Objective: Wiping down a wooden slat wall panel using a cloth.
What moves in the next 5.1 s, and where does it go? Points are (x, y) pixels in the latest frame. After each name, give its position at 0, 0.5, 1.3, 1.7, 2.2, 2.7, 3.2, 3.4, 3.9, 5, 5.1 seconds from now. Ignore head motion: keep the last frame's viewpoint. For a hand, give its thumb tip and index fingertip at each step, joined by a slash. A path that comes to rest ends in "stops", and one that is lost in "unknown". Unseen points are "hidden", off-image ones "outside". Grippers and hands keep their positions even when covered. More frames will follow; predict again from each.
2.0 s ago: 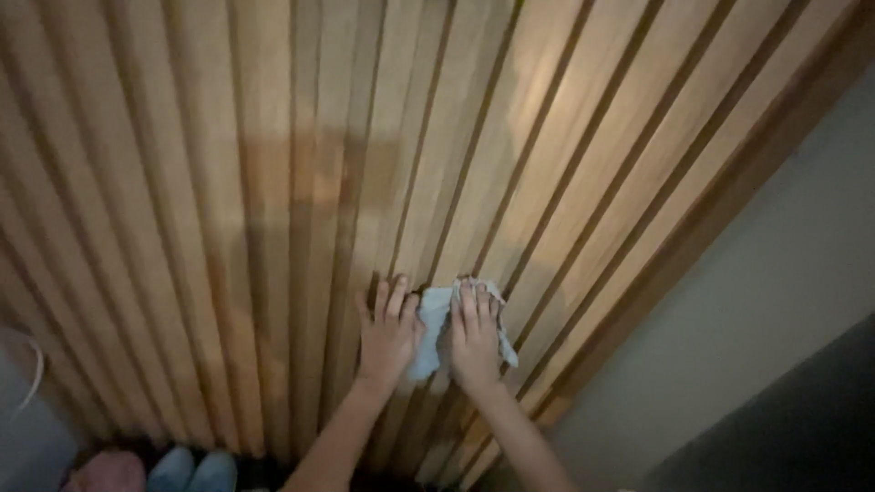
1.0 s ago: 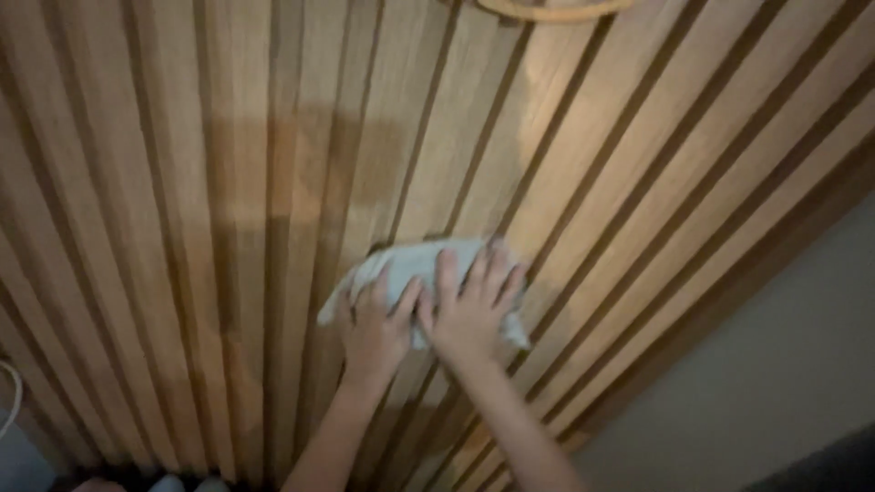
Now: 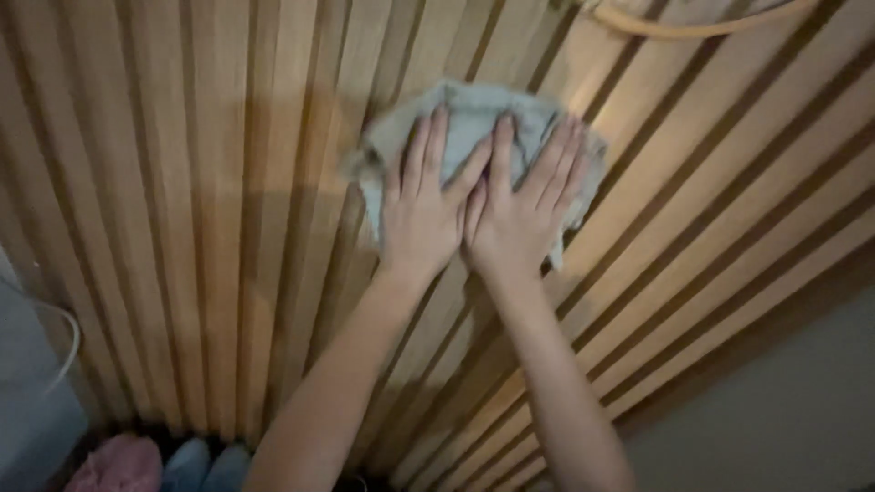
light grey cloth: (474, 157) (406, 334) (417, 152) (351, 338) (344, 138) (328, 256) (327, 297) (267, 115) (281, 211) (241, 136) (244, 182)
left hand: (487, 181)/(495, 138) (400, 350)/(407, 320) (423, 179)/(415, 134) (347, 351)/(345, 323) (351, 170)/(316, 124) (332, 272)/(324, 235) (328, 320)/(311, 292) (278, 148)/(244, 128) (303, 245)/(264, 203) (252, 186)/(203, 144) (260, 234)/(223, 202)
right hand: (476, 168)/(504, 111) (408, 338)/(408, 313) (425, 159)/(448, 99) (361, 343)/(358, 309) (341, 147)/(357, 90) (323, 264)/(339, 223) (349, 301)/(333, 282) (316, 151)/(281, 74) (296, 230)/(283, 174) (214, 169)/(210, 92) (242, 211)/(234, 155)

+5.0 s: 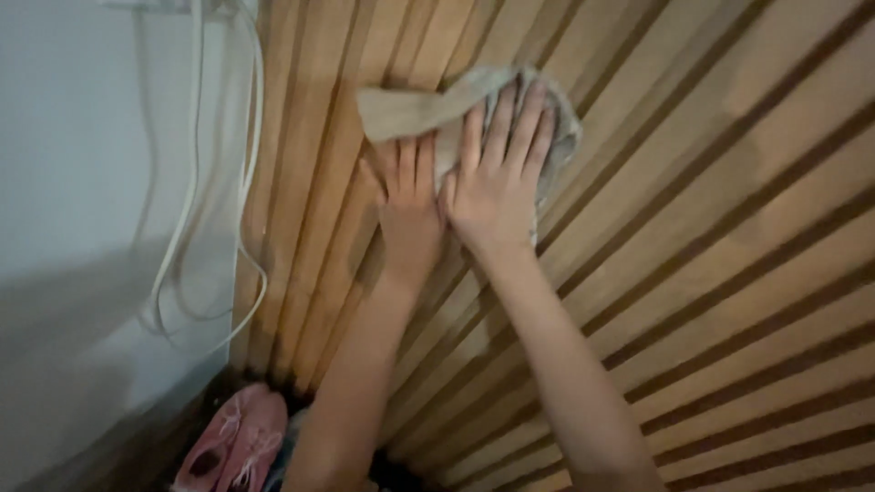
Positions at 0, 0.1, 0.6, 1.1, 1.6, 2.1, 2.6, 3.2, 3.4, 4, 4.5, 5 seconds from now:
light grey cloth: (472, 137) (448, 175) (374, 289) (412, 76) (333, 290) (413, 298) (496, 278) (408, 372) (531, 361) (484, 386) (565, 382) (572, 376)
left hand: (450, 179)/(427, 135) (436, 223)/(417, 187) (376, 317)/(336, 281) (394, 112)/(361, 60) (343, 322)/(318, 280) (404, 323)/(358, 281) (481, 298)/(493, 258) (410, 394)/(407, 361) (520, 382)/(521, 345) (463, 394)/(471, 377) (547, 398)/(565, 379) (554, 385)/(584, 368)
right hand: (451, 163)/(480, 97) (446, 202)/(460, 152) (398, 300)/(388, 277) (404, 113)/(416, 35) (342, 302)/(347, 275) (444, 338)/(452, 321) (486, 295)/(503, 257) (408, 382)/(408, 373) (518, 377)/(539, 357) (473, 397)/(483, 373) (559, 415)/(571, 384) (567, 377)/(592, 354)

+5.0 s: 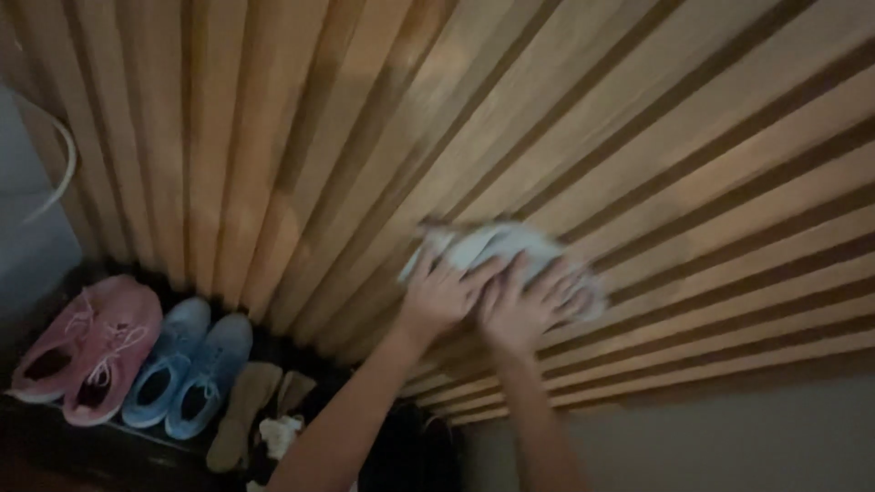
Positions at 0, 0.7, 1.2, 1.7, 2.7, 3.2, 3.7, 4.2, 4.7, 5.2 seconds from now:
light grey cloth: (502, 267) (549, 275) (564, 266) (428, 359) (488, 369) (556, 357) (574, 334) (516, 367) (532, 417) (513, 431)
left hand: (482, 277)/(515, 255) (528, 297)/(558, 265) (560, 283)/(589, 256) (424, 378)/(435, 343) (477, 363)/(482, 346) (553, 372)/(570, 351) (562, 349)/(591, 335) (504, 379)/(510, 346) (549, 383)/(542, 371) (527, 387)/(507, 371)
right hand: (496, 268)/(523, 242) (551, 299)/(569, 273) (557, 277)/(592, 247) (439, 373)/(445, 353) (490, 363)/(493, 340) (598, 384)/(598, 370) (588, 334)/(631, 334) (525, 383)/(552, 359) (552, 400)/(552, 375) (536, 435)/(543, 421)

